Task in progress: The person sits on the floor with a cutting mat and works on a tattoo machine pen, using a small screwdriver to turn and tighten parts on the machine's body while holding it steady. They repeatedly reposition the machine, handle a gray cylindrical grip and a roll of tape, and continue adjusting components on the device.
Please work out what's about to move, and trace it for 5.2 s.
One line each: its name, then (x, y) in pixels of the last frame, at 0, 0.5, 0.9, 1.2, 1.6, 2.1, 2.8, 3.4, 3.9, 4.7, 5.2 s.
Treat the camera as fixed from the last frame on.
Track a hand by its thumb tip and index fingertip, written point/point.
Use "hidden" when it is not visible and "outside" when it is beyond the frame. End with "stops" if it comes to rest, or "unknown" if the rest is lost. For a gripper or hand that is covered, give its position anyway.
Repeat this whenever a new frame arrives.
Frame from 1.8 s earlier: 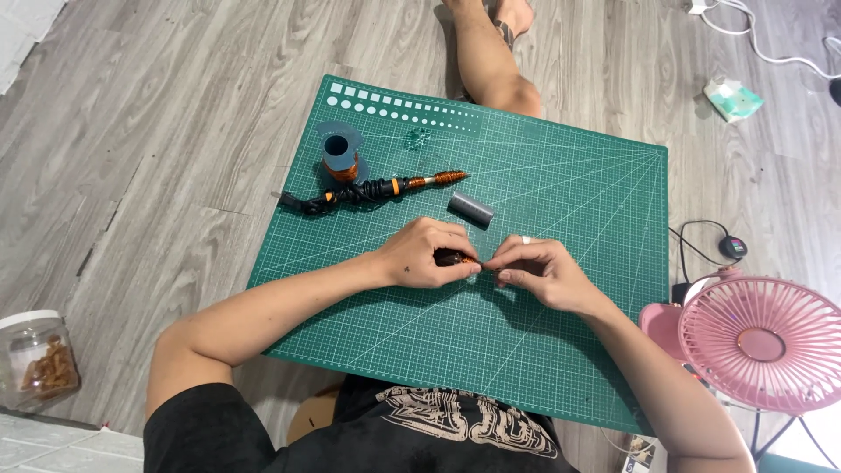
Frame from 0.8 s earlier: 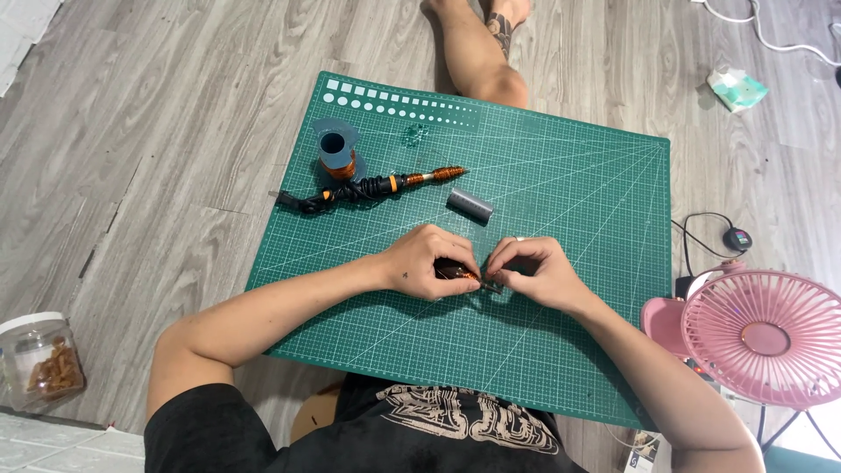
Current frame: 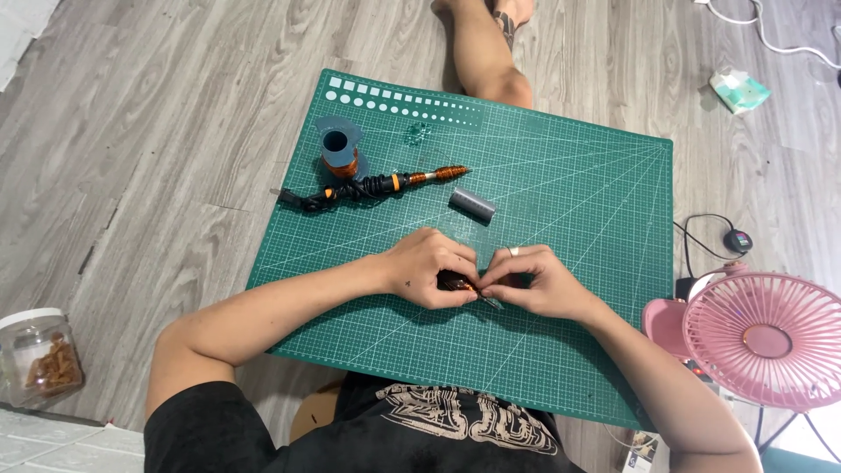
copper-wound motor armature (pen-like machine body): (451, 279) (450, 280) (452, 269) (453, 259) (452, 247) (447, 241) (452, 228) (435, 215) (435, 214) (438, 216) (445, 227)
left hand: (470, 293)/(473, 290) (472, 292)/(471, 288) (474, 280)/(477, 265) (478, 265)/(484, 256) (477, 251)/(485, 237) (481, 251)/(481, 228) (477, 240)/(473, 211) (450, 205)/(437, 184) (447, 197)/(431, 179) (445, 193)/(439, 178) (453, 205)/(461, 190)
right hand: (484, 292)/(479, 290) (482, 278)/(479, 282) (487, 266)/(491, 249) (492, 265)/(495, 239) (487, 265)/(487, 261) (485, 267)/(477, 270) (464, 298)/(459, 276) (458, 298)/(444, 268) (449, 319)/(437, 301) (470, 286)/(473, 282) (490, 257)/(486, 254)

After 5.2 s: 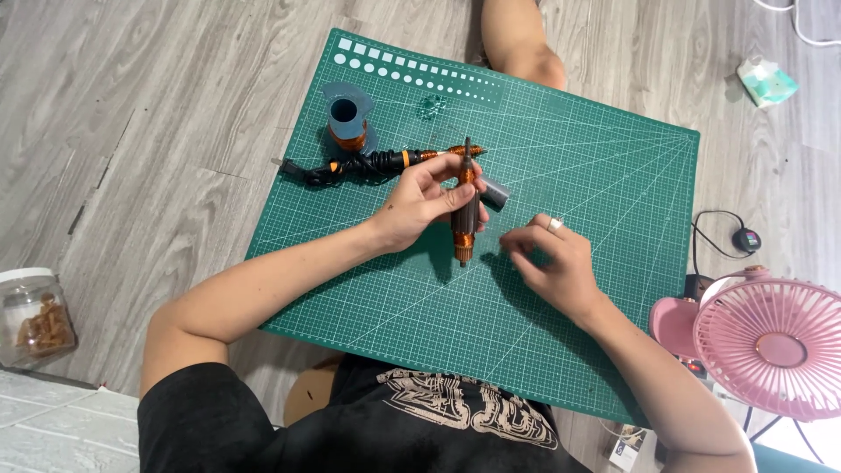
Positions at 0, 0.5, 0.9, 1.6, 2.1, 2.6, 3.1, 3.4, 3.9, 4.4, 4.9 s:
copper-wound motor armature (pen-like machine body): (465, 210) (474, 235) (481, 242) (471, 207) (455, 186) (446, 174) (455, 190) (465, 205) (479, 210) (456, 195) (450, 189)
left hand: (476, 186)/(484, 171) (484, 218)/(503, 207) (488, 228)/(504, 217) (482, 194)/(484, 176) (457, 156)/(459, 149) (447, 152)/(442, 138) (466, 167)/(466, 151) (485, 201)/(484, 177) (489, 216)/(507, 197) (455, 163)/(479, 160) (457, 161)/(474, 157)
right hand: (507, 244)/(504, 241) (500, 252)/(502, 256) (501, 266)/(493, 272) (496, 277)/(490, 278) (475, 308)/(469, 295) (502, 298)/(490, 255) (533, 244)/(537, 236) (544, 234)/(571, 247) (582, 216)/(619, 260) (540, 253)/(550, 256) (549, 232)/(556, 230)

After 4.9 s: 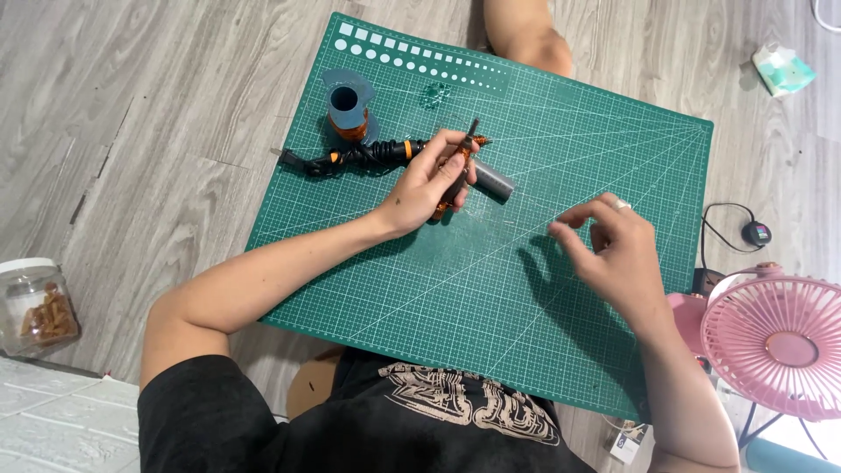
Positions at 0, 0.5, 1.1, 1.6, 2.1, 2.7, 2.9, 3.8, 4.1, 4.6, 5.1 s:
copper-wound motor armature (pen-like machine body): (452, 181) (475, 217) (478, 229) (483, 251) (483, 247) (485, 246) (485, 249) (478, 229) (480, 237) (484, 251) (480, 234)
left hand: (460, 152)/(477, 148) (503, 230)/(515, 203) (507, 245)/(515, 214) (505, 266)/(508, 241) (507, 263)/(515, 239) (505, 253)/(509, 233) (500, 255)/(506, 238) (504, 237)/(509, 213) (501, 246)/(508, 226) (502, 258)/(511, 246) (502, 240)/(507, 222)
right hand: (554, 226)/(561, 224) (526, 257)/(525, 208) (521, 248)/(508, 242) (548, 242)/(520, 237) (547, 233)/(522, 230) (533, 247)/(517, 244) (540, 240)/(519, 246) (516, 249)/(509, 241) (522, 241)/(519, 240) (516, 239)/(516, 231) (521, 246)/(516, 244)

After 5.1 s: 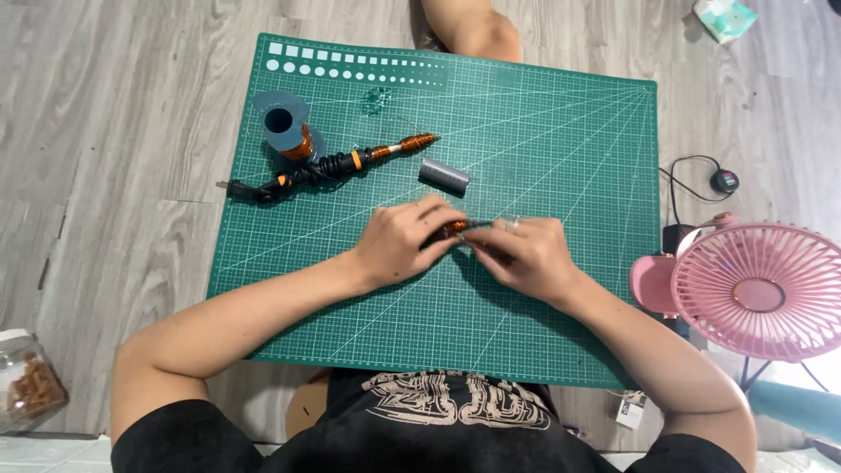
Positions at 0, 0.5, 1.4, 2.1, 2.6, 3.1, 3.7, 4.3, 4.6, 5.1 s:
copper-wound motor armature (pen-like machine body): (438, 234) (440, 248) (445, 241) (436, 248) (434, 224) (440, 240) (440, 242) (442, 261) (438, 266) (437, 278)
left hand: (460, 237)/(462, 218) (458, 252)/(468, 232) (462, 245)/(466, 230) (460, 253)/(467, 238) (458, 226)/(460, 208) (464, 243)/(454, 233) (458, 247)/(452, 237) (462, 267)/(452, 257) (463, 275)/(460, 260) (459, 289)/(468, 277)
right hand: (477, 241)/(471, 239) (478, 223)/(479, 222) (476, 236)/(475, 241) (476, 228)/(476, 226) (471, 235)/(468, 231) (469, 244)/(468, 243) (491, 249)/(477, 258) (476, 253)/(479, 255) (473, 253)/(479, 251) (470, 257)/(472, 250)

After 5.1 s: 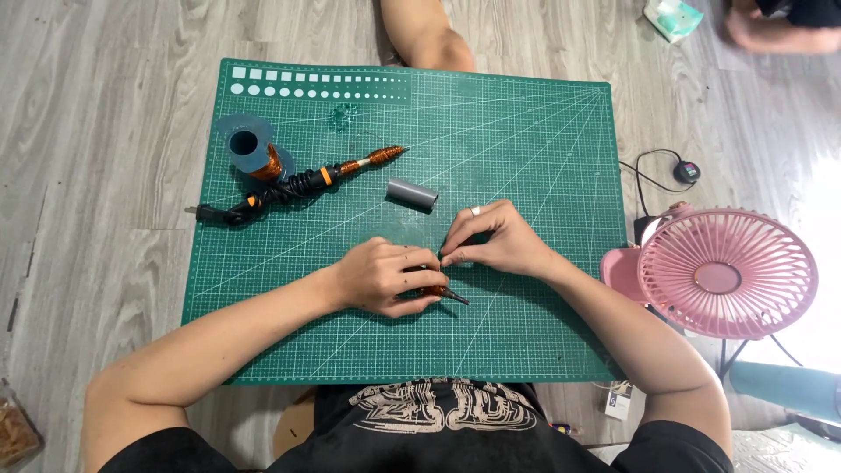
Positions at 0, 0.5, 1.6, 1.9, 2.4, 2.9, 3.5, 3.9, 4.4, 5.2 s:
copper-wound motor armature (pen-like machine body): (413, 285) (397, 241) (385, 214) (389, 224) (376, 227) (369, 221) (385, 235) (384, 246) (370, 225) (374, 221)
left hand: (435, 295)/(443, 282) (428, 245)/(427, 230) (387, 200)/(400, 205) (389, 204)/(404, 212) (356, 194)/(373, 199) (352, 190)/(371, 193) (387, 213)/(405, 223) (379, 207)/(403, 220) (359, 182)/(375, 190) (364, 192)/(384, 197)
right hand: (443, 262)/(444, 255) (437, 248)/(438, 246) (409, 306)/(388, 280) (411, 324)/(389, 294) (405, 320)/(383, 283) (415, 311)/(394, 283) (440, 246)/(466, 244) (445, 231)/(443, 231) (452, 229)/(447, 237) (460, 234)/(442, 237)

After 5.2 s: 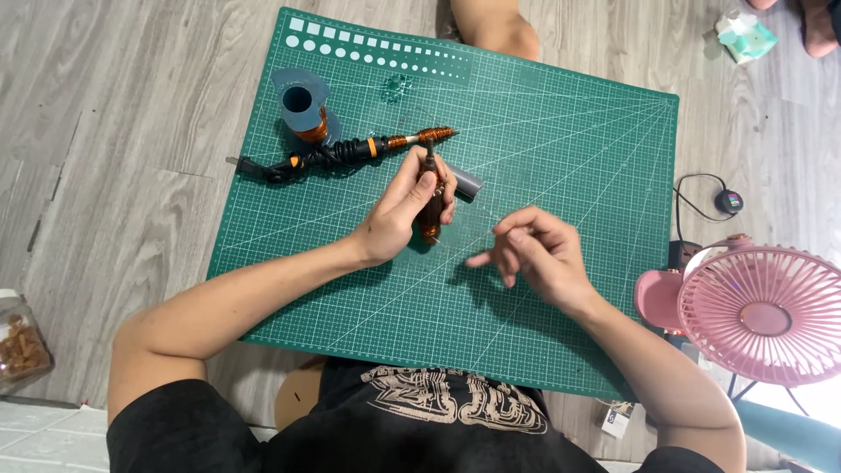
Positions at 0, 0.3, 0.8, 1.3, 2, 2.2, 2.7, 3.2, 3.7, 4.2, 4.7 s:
copper-wound motor armature (pen-like machine body): (431, 201) (426, 203) (426, 199) (432, 200) (438, 205) (434, 198) (442, 199) (451, 220) (453, 245) (456, 248) (452, 229)
left hand: (427, 169)/(444, 178) (410, 162)/(426, 170) (430, 167)/(445, 180) (441, 181)/(452, 190) (464, 213)/(456, 196) (451, 199)/(454, 186) (465, 202)/(463, 178) (476, 236)/(475, 207) (473, 255)/(481, 233) (471, 256)/(485, 239) (467, 237)/(474, 218)
right hand: (515, 229)/(496, 229) (463, 275)/(450, 260) (543, 205)/(528, 218) (529, 202)/(521, 208) (509, 237)/(512, 253) (497, 255)/(498, 261) (488, 255)/(495, 197) (487, 232)/(481, 230) (501, 224)/(499, 224) (494, 222)/(495, 220) (489, 246)/(491, 240)

